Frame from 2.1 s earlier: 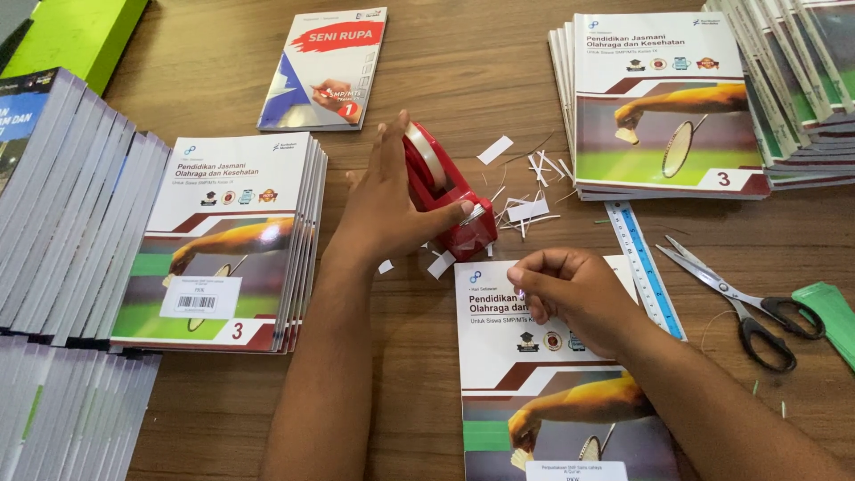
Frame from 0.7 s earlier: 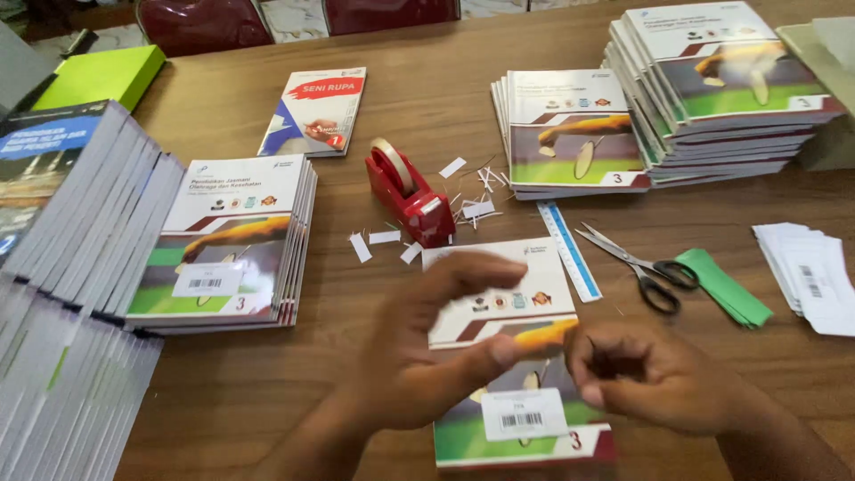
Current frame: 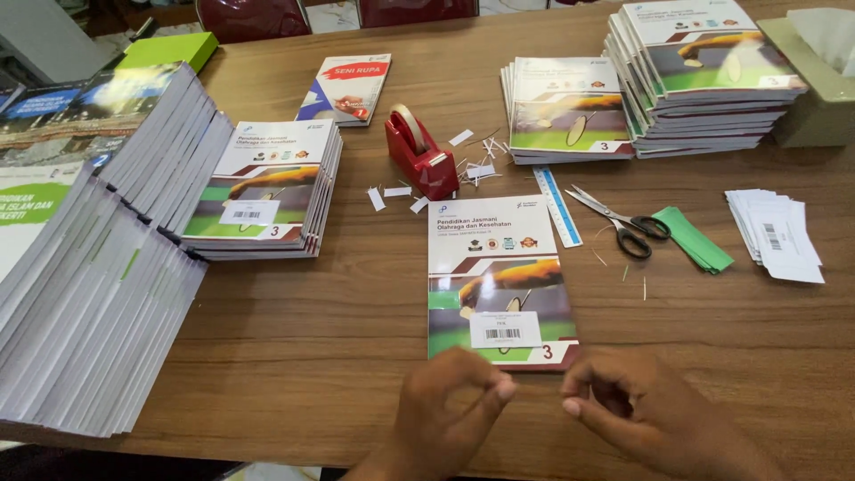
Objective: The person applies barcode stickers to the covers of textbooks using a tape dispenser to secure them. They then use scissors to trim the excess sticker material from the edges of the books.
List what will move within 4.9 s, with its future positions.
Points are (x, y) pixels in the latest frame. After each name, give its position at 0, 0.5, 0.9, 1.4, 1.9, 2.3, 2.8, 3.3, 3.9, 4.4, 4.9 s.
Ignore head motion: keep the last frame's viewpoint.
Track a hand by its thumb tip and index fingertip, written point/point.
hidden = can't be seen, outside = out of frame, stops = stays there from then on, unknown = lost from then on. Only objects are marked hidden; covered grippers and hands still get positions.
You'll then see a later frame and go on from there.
strip of clear tape: (537, 387) (515, 399) (506, 389) (501, 389) (500, 390) (506, 388) (505, 352) stops
left hand: (511, 390)/(499, 393) (487, 400)/(477, 395) (476, 393)/(470, 387) (477, 392)/(468, 386) (474, 382)/(462, 384) (472, 380)/(464, 380) (467, 349)/(471, 345) (464, 349)/(460, 310) (465, 351)/(463, 316) stops
right hand: (570, 408)/(574, 414) (549, 417)/(548, 413) (537, 414)/(523, 377) (531, 406)/(534, 404) (537, 421)/(532, 394) (548, 415)/(542, 401) (550, 375)/(539, 374) (553, 391)/(550, 384) (544, 389)/(544, 371) (545, 392)/(543, 369) (543, 381)/(540, 361)

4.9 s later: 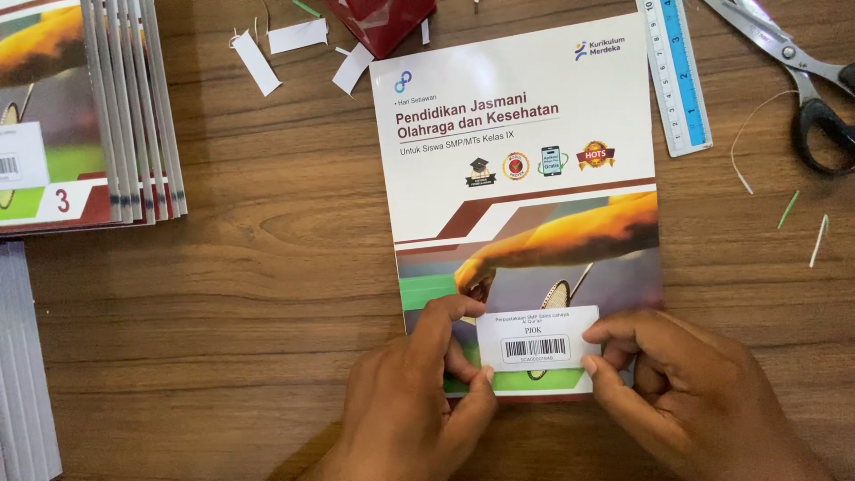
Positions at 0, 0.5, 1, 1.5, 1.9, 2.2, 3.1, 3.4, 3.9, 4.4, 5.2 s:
left hand: (485, 378)/(477, 306) (483, 377)/(476, 306) (488, 380)/(478, 296) (455, 387)/(453, 327) (504, 419)/(483, 365) (547, 474)/(498, 365) outside/(544, 351) outside/(537, 344) outside/(570, 353) outside/(579, 354) outside/(626, 362)
right hand: (599, 380)/(595, 346) (598, 378)/(593, 346) (598, 380)/(597, 345) (598, 382)/(595, 342) (597, 387)/(594, 341) (597, 380)/(597, 337) (600, 369)/(600, 329) (600, 370)/(601, 328) (600, 372)/(606, 330) (597, 367)/(610, 325) (645, 338)/(643, 297)

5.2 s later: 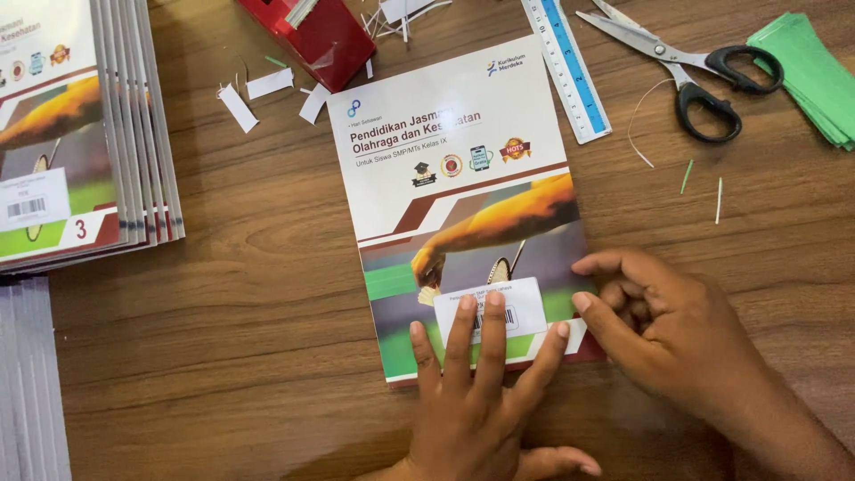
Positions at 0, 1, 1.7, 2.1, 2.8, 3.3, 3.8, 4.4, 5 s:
physical education textbook with barcode label: (465, 214) (477, 213) (531, 280) (464, 299) (416, 299) (380, 266) stops
left hand: (601, 468)/(565, 331) (483, 146)/(458, 60) unknown
right hand: (586, 312)/(581, 276) (564, 326)/(606, 253) (612, 333)/(643, 244) (600, 260)/(634, 191) (534, 299)/(535, 238) (494, 230)/(505, 168) (428, 144)/(432, 86) outside outside

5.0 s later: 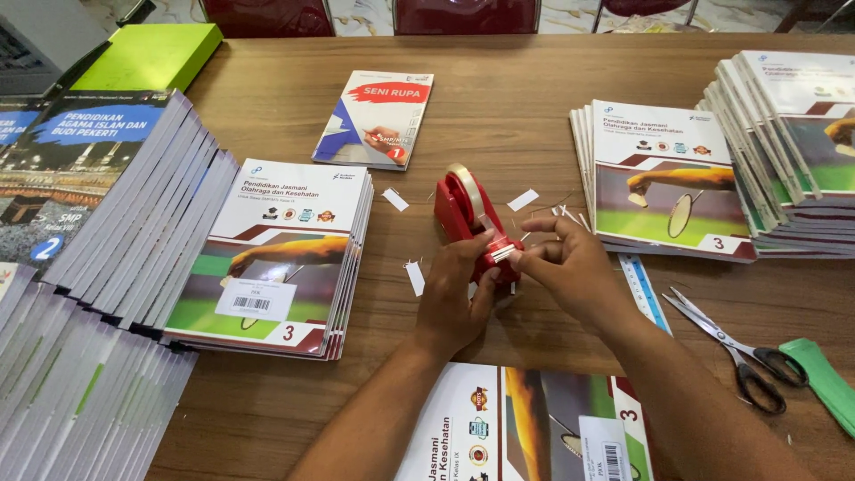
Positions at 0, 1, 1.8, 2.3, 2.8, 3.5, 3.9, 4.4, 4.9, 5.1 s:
strip of clear tape: (502, 255) (554, 295) (667, 383) (655, 381) (615, 413) (608, 414) stops
left hand: (495, 270)/(492, 233) (515, 282)/(525, 271) (634, 406)/(621, 357) (629, 385)/(616, 339) (586, 409)/(602, 396) (584, 404)/(599, 388) (588, 406)/(601, 387) (588, 416)/(598, 391) (573, 413)/(600, 389) (571, 412)/(597, 393)
right hand: (515, 262)/(526, 226) (595, 326)/(572, 280) (722, 426)/(696, 355) (689, 428)/(691, 373) (641, 451)/(635, 406) (631, 456)/(626, 407) (634, 457)/(628, 408) (633, 457)/(626, 410) (635, 455)/(626, 414) (633, 459)/(622, 417)

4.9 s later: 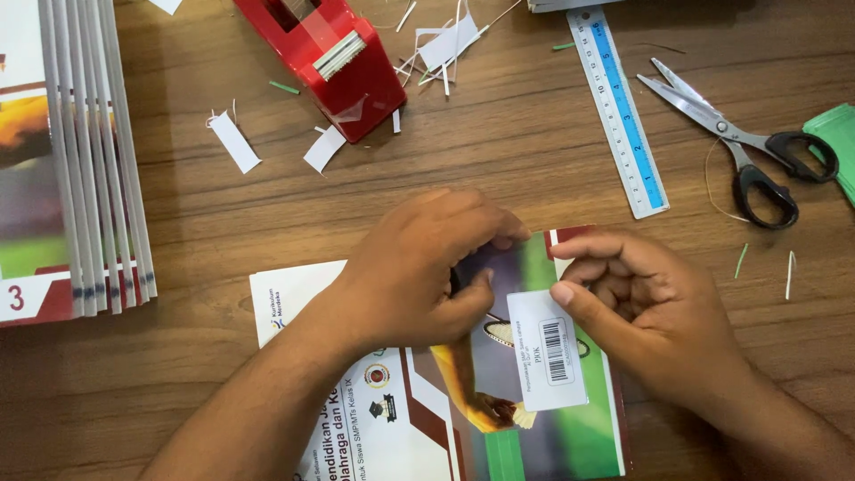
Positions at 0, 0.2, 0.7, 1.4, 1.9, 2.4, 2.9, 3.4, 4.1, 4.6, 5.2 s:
strip of clear tape: (532, 267) (528, 271) (527, 271) (540, 263) (550, 262) (538, 276) (542, 277) (544, 274) (536, 286) stops
left hand: (479, 280)/(516, 240) (477, 278)/(512, 245) (483, 286)/(516, 244) (508, 294)/(521, 240) (508, 294)/(519, 244) (505, 285)/(524, 245) (499, 279)/(517, 246) (492, 272)/(510, 256) (471, 272)/(514, 260) (473, 281)/(512, 269) (465, 280)/(508, 268)
right hand: (566, 306)/(557, 255) (563, 310)/(552, 260) (559, 309)/(552, 259) (577, 297)/(569, 242) (597, 274)/(586, 230) (557, 306)/(572, 295) (572, 300)/(566, 303) (576, 290)/(564, 298) (569, 313)/(557, 315) (563, 307)/(558, 317) (567, 303)/(560, 312)

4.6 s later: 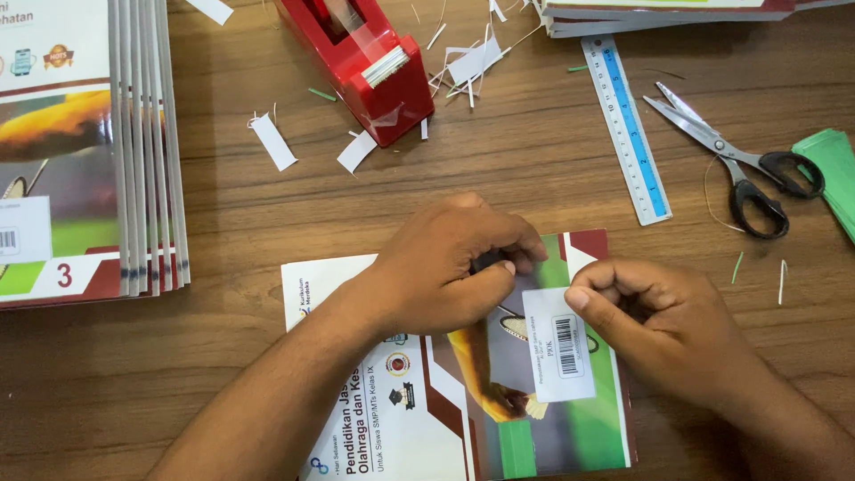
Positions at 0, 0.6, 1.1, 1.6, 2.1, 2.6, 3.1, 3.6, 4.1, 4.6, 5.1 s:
strip of clear tape: (552, 279) (552, 280) (550, 281) (551, 279) (555, 282) (567, 295) stops
left hand: (499, 274)/(535, 265) (488, 275)/(531, 265) (497, 284)/(533, 266) (506, 283)/(531, 270) (520, 299)/(531, 278) (545, 300)/(547, 292) (539, 299)/(548, 288) (542, 296)/(543, 301) (535, 294)/(539, 258) stops
right hand: (578, 306)/(572, 316) (582, 303)/(574, 312) (579, 304)/(574, 311) (585, 295)/(581, 299) stops

